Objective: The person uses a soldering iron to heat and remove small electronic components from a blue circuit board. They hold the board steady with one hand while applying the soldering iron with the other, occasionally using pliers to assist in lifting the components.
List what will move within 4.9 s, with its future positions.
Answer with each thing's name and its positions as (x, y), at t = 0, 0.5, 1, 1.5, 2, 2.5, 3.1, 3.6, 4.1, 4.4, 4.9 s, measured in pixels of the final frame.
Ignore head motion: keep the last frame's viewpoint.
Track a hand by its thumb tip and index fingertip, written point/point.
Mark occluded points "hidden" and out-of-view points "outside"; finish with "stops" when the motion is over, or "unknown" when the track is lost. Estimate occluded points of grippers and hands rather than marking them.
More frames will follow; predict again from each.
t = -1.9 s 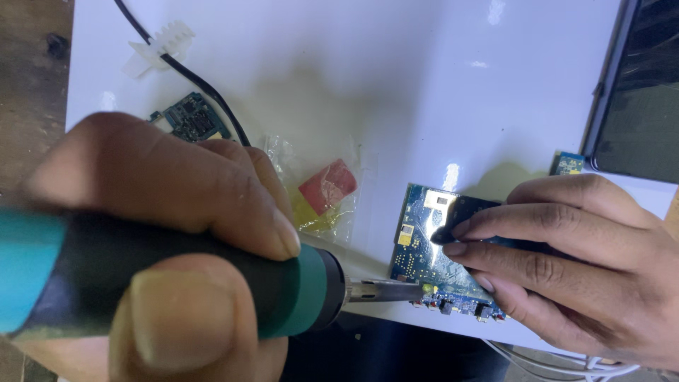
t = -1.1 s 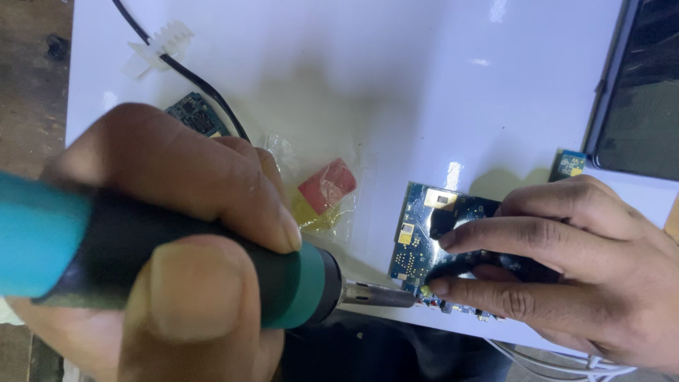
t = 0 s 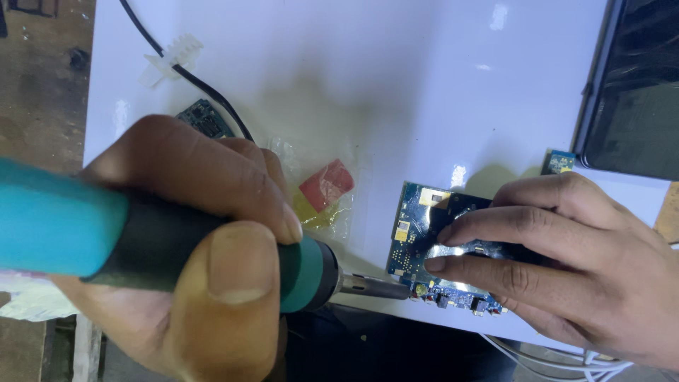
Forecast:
teal and black soldering iron: (304, 274) (297, 220) (302, 274) (299, 272) (306, 272) (297, 269) (307, 265) (306, 206) (278, 248) (307, 263) (322, 314)
left hand: (247, 228)/(249, 232) (259, 141)/(267, 182) (245, 248)/(258, 233) (235, 232)/(249, 225) (245, 245)/(258, 229) (227, 233)/(251, 224) (255, 218)/(264, 224) (260, 124)/(276, 161) (253, 162)/(275, 211) (298, 214)/(302, 251) (456, 269)/(382, 282)
right hand: (485, 295)/(440, 263) (487, 289)/(442, 260) (489, 288)/(444, 258) (483, 282)/(444, 257) (487, 285)/(441, 254) (481, 279)/(440, 255) (478, 285)/(441, 256) (472, 289)/(442, 244) (476, 277)/(452, 248) (477, 274)/(454, 248) (474, 279)/(447, 253)

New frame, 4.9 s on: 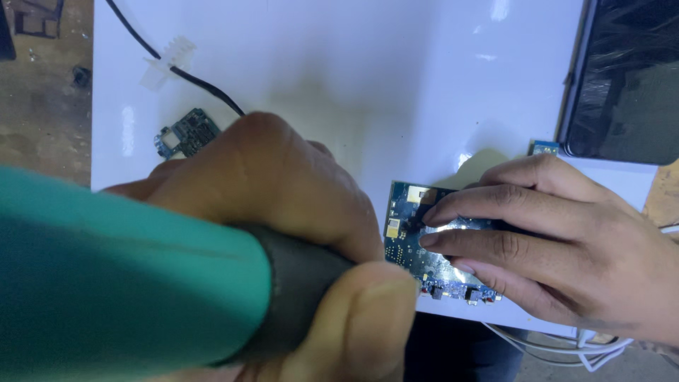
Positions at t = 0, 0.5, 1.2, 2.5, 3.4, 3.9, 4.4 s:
teal and black soldering iron: (297, 292) (314, 258) (323, 251) (292, 238) (281, 191) (249, 152) (264, 167)
left hand: (421, 243)/(357, 261) (421, 215)/(335, 258) (414, 233)/(329, 183) (402, 219)/(324, 259) (372, 172)/(328, 247) (318, 131)/(307, 181) (338, 139)/(322, 200)
right hand: (466, 266)/(437, 241) (463, 265)/(442, 238) (466, 269)/(442, 231) (465, 267)/(447, 228) (472, 269)/(445, 237) (469, 268)/(441, 228) (465, 269)/(446, 230)

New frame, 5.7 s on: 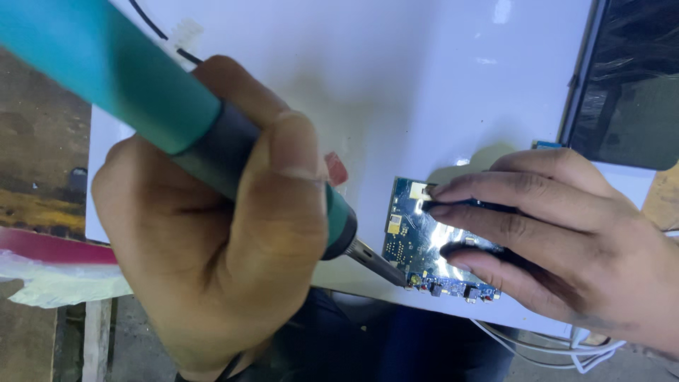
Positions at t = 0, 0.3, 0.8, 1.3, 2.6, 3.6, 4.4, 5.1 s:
teal and black soldering iron: (332, 218) (294, 226) (285, 218) (285, 242) (279, 233) (282, 265) (274, 308) (279, 275)
left hand: (286, 139)/(302, 179) (244, 154)/(267, 179) (232, 138)/(263, 187) (233, 193)/(256, 210) (233, 167)/(254, 204) (240, 242)/(248, 226) (215, 315)/(234, 257) (225, 225)/(255, 225)
right hand: (456, 268)/(442, 212) (475, 318)/(441, 226) (508, 335)/(430, 232) (518, 317)/(446, 243) (507, 314)/(447, 238) (504, 313)/(445, 238) stops

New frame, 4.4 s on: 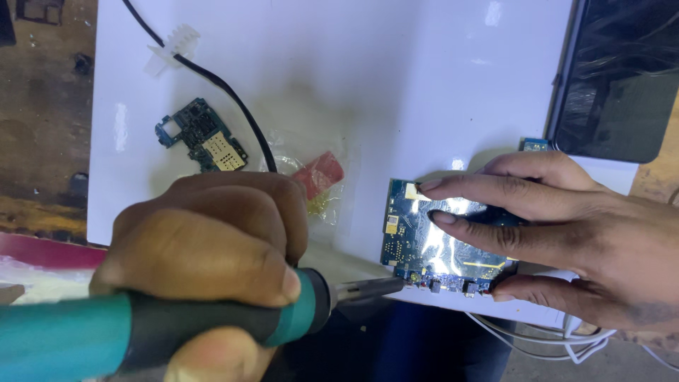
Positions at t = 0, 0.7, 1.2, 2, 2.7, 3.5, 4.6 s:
teal and black soldering iron: (295, 308) (299, 276) (299, 261) (274, 273) (289, 242) (299, 277) (246, 247)
left hand: (242, 317)/(253, 259) (248, 230)/(272, 226) (243, 225)/(270, 208) (188, 285)/(216, 226) (221, 202)/(259, 210) (231, 287)/(246, 226) (143, 204)/(212, 212)

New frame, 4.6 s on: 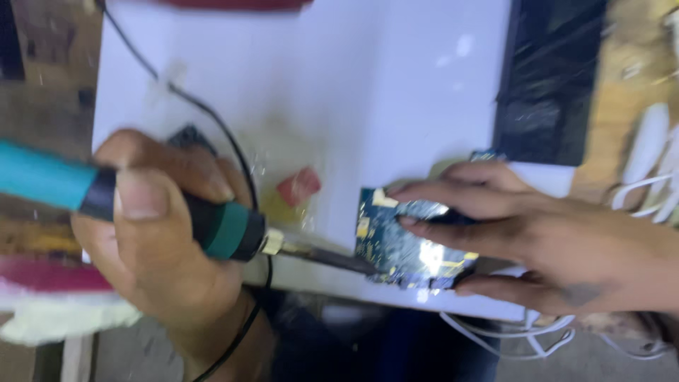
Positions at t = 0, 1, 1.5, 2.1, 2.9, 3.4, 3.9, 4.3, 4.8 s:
teal and black soldering iron: (226, 231) (262, 219) (247, 218) (249, 220) (256, 222) (238, 221) hidden hidden hidden
large blue circuit board: (420, 236) (423, 221) (423, 224) (422, 225) stops
left hand: (142, 185)/(199, 206) (196, 167)/(241, 195) (186, 161)/(232, 189) (189, 178)/(231, 197) (191, 178)/(236, 203) (162, 176)/(216, 196) unknown
right hand: (467, 304)/(416, 240) (467, 290)/(410, 228) (466, 290)/(407, 223) (467, 291)/(409, 222) (467, 294)/(409, 227) (467, 295)/(410, 227) (458, 303)/(416, 229) (446, 307)/(417, 252) (439, 299)/(406, 266)

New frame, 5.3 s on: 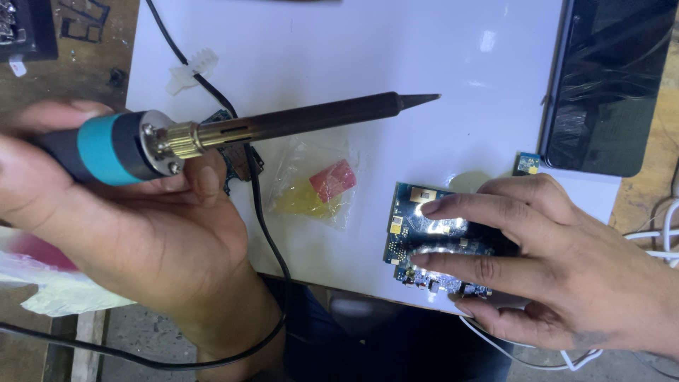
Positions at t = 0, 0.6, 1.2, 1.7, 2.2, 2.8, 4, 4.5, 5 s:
teal and black soldering iron: hidden hidden hidden hidden hidden (273, 212) (291, 216) (298, 214) (296, 214)
large blue circuit board: (452, 241) (452, 237) (460, 221) (465, 212) (465, 212) (450, 215) (449, 224) stops
right hand: (469, 310)/(432, 270) (470, 307)/(427, 258) (467, 284)/(443, 251) (431, 308)/(405, 271) (478, 305)/(474, 271) (459, 268)/(447, 206) (461, 277)/(447, 224) (461, 277)/(448, 223) (459, 285)/(448, 226)

